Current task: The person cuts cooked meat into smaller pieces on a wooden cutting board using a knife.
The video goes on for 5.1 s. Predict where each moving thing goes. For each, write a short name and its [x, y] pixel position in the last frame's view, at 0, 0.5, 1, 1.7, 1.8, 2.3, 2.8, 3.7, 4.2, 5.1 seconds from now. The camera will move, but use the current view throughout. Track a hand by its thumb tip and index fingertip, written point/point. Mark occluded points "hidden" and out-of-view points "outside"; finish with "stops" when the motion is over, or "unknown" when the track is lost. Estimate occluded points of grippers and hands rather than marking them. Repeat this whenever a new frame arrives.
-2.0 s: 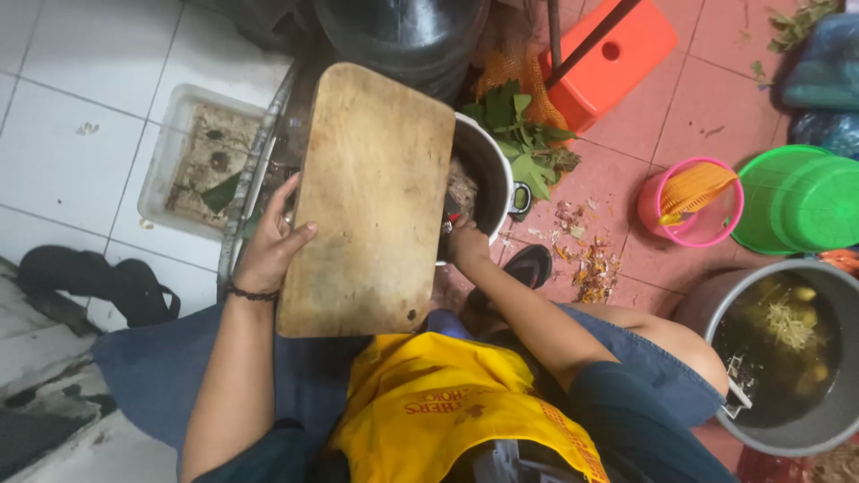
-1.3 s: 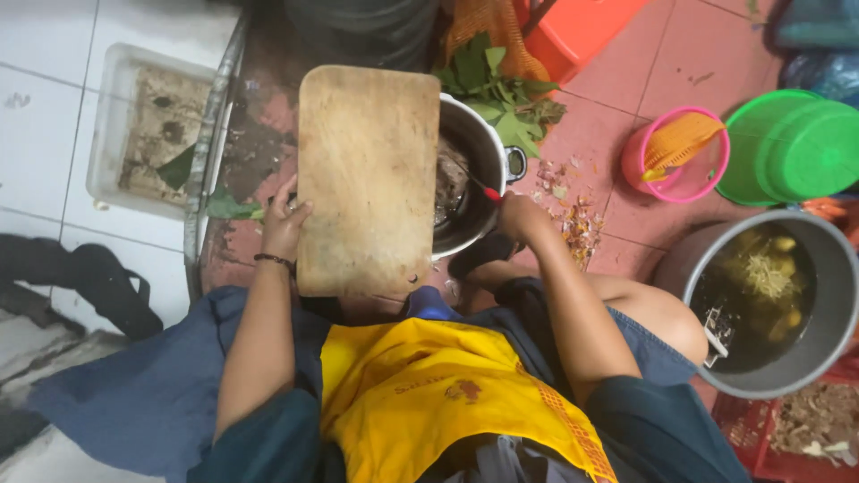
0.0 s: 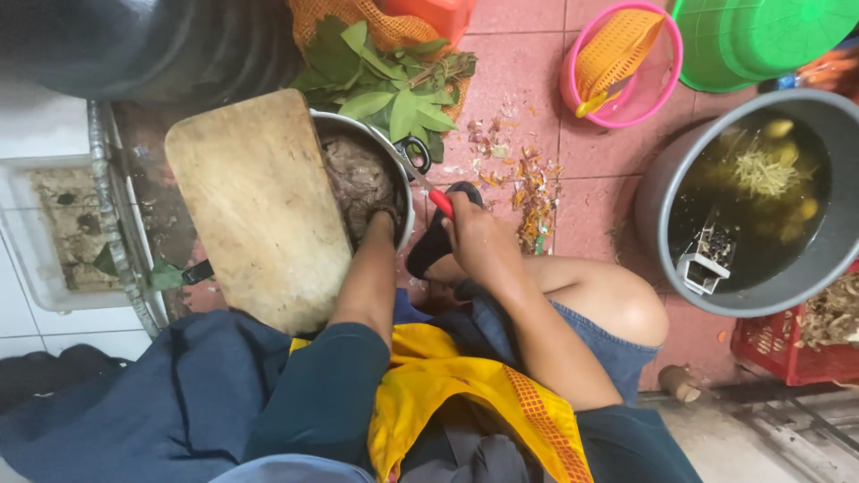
red-handled knife: [424, 185] [424, 193] [428, 196] [424, 163] [417, 177] [342, 211] [331, 236] [307, 222] [318, 217] [305, 197]
large chunk of cooked meat: [358, 181] [356, 178] [374, 185] [308, 206] [302, 213] [303, 210] [313, 211] [314, 213] [320, 212] [317, 201]
left hand: [412, 172]/[414, 169] [373, 174]/[384, 168] [387, 191]/[387, 195] [283, 234]/[285, 227] [276, 236]/[277, 224] [273, 234]/[248, 210] [295, 225]/[260, 205] [288, 229]/[262, 210] [297, 229]/[272, 209] [301, 225]/[280, 200]
right hand: [445, 223]/[455, 205] [445, 228]/[458, 212] [444, 230]/[453, 213] [447, 201]/[447, 198] [438, 206]/[444, 209] [382, 250]/[387, 232] [377, 275]/[380, 263] [349, 250]/[349, 241] [357, 244]/[361, 236] [349, 232]/[350, 218]

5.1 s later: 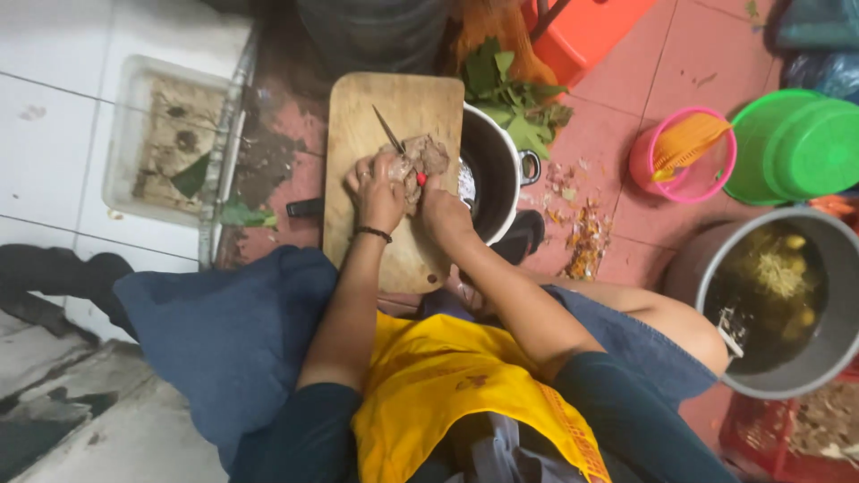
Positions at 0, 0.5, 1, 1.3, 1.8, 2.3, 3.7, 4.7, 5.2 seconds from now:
red-handled knife: [408, 160] [412, 169] [430, 211] [448, 221] [411, 166] [416, 172] [435, 209] [426, 200] [426, 207]
large chunk of cooked meat: [407, 170] [410, 171] [408, 171] [403, 174] [403, 168] [405, 169] [399, 169] [397, 173] [378, 167]
left hand: [397, 181]/[393, 153] [397, 188]/[393, 161] [397, 187]/[391, 162] [388, 184]/[376, 157] [393, 186]/[384, 162] [393, 185]/[382, 161] [381, 162]/[376, 142] [382, 171]/[375, 148] [367, 161]/[355, 143]
right hand: [433, 200]/[437, 190] [435, 209]/[439, 201] [448, 239]/[454, 231] [470, 255]/[481, 247] [436, 204]/[438, 195] [436, 206]/[442, 200] [464, 249]/[469, 238] [447, 230]/[452, 227] [449, 238]/[455, 235]

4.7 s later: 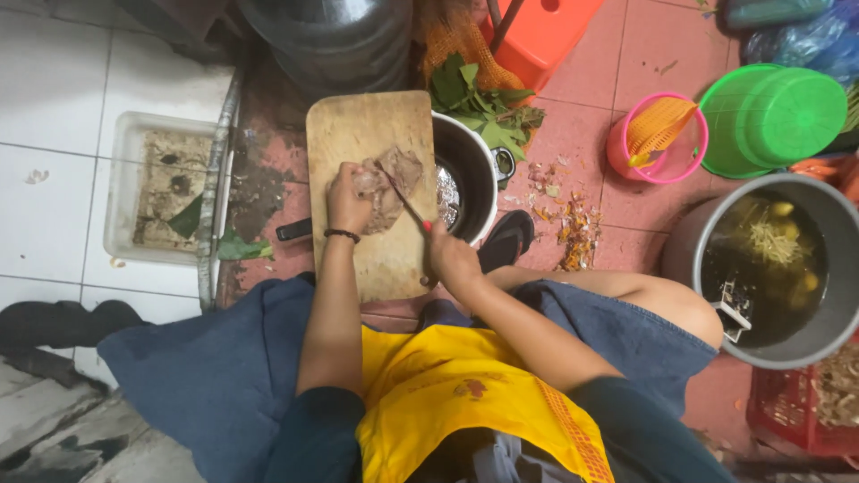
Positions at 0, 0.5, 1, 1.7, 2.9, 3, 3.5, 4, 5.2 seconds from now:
red-handled knife: [412, 211] [412, 218] [407, 211] [422, 216] [404, 212] [404, 212] [410, 221] [417, 235] [431, 222]
large chunk of cooked meat: [380, 188] [359, 185] [371, 196] [350, 177] [335, 166] stops
smaller cut piece of cooked meat: hidden [394, 167] [394, 167] [394, 167] [398, 166] [400, 169] [409, 169] [411, 165] [391, 208]
left hand: [365, 188]/[356, 167] [349, 180]/[335, 165] [365, 193]/[353, 169] [335, 162]/[320, 148] [378, 144]/[390, 129] [395, 149]/[406, 140] [399, 147]/[403, 145] [403, 170]/[399, 145] [390, 217]/[374, 199]
right hand: [435, 238]/[441, 234] [438, 245]/[444, 241] [420, 267]/[428, 230] [459, 234]/[463, 223] [672, 208]/[672, 201] [590, 185]/[592, 169] [448, 234]/[435, 217] [442, 251]/[446, 232] [456, 255]/[464, 249]

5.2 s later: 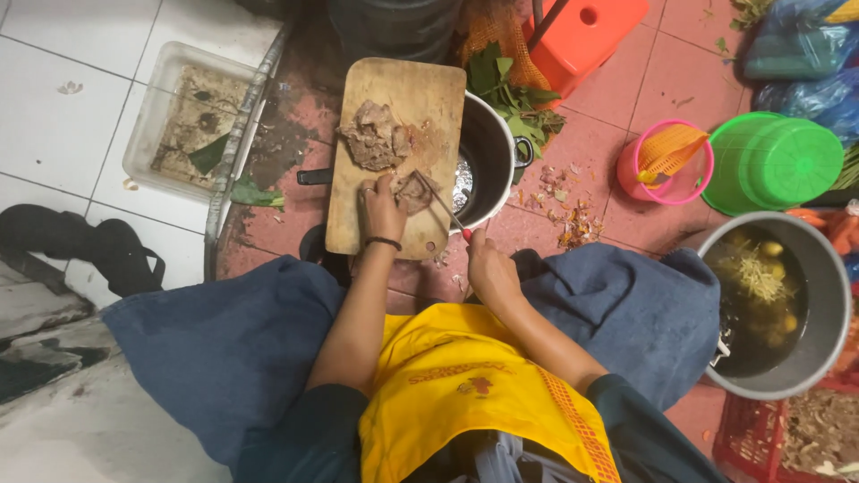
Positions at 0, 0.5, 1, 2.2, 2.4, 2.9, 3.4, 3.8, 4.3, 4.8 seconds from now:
red-handled knife: [450, 213] [445, 215] [445, 214] [433, 192] [444, 207] [436, 202] [436, 195] [446, 225] [440, 210] [444, 215]
smaller cut piece of cooked meat: [412, 195] [419, 186] [424, 183] [429, 183] [429, 186] [429, 179] [433, 172] [435, 186] [434, 180] [434, 176]
left hand: [409, 202]/[398, 182] [420, 200]/[407, 181] [420, 193]/[407, 179] [426, 197]/[411, 183] [426, 202]/[407, 185] [422, 196]/[409, 181] stops
right hand: [470, 248]/[478, 243] [462, 242]/[469, 236] [464, 238]/[466, 229] [449, 224]/[456, 220] [459, 238]/[468, 236] [455, 230]/[457, 225] [455, 225]/[459, 220] [462, 248]/[466, 239] [454, 236]/[458, 233] [459, 240]/[464, 231]

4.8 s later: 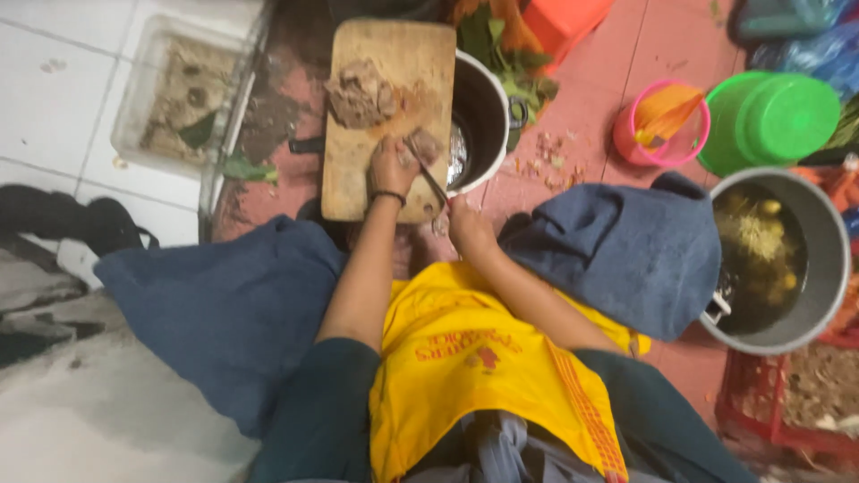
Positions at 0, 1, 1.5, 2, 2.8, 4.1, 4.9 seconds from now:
red-handled knife: [434, 184] [427, 193] [422, 176] [429, 182] [426, 192] [411, 169] [410, 161]
left hand: [414, 160]/[398, 148] [414, 180]/[390, 159] [389, 167]/[377, 157] [372, 177]/[363, 166] [400, 172]/[395, 168] [401, 180]/[396, 169] [409, 177]/[400, 165]
right hand: [450, 206]/[454, 197] [448, 214]/[453, 207] [436, 200]/[448, 195] [451, 198]/[455, 192] [451, 218]/[450, 209] [429, 201]/[433, 181] [428, 196]/[431, 180]

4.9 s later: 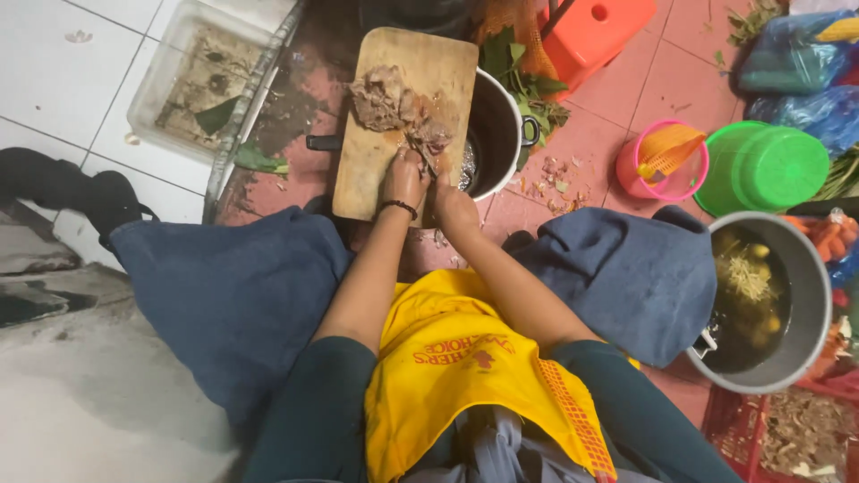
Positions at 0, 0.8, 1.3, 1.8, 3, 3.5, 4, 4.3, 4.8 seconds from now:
red-handled knife: [428, 162] [436, 167] [444, 190] [444, 190] [464, 197] [450, 199] [443, 188] [443, 188] [451, 198]
right hand: [442, 199]/[446, 184] [449, 194]/[453, 186] [463, 215]/[460, 201] [461, 217]/[460, 212] [482, 221]/[483, 220] [469, 229]/[470, 224] [456, 211]/[457, 202] [464, 219]/[463, 213] [471, 226]/[468, 215]

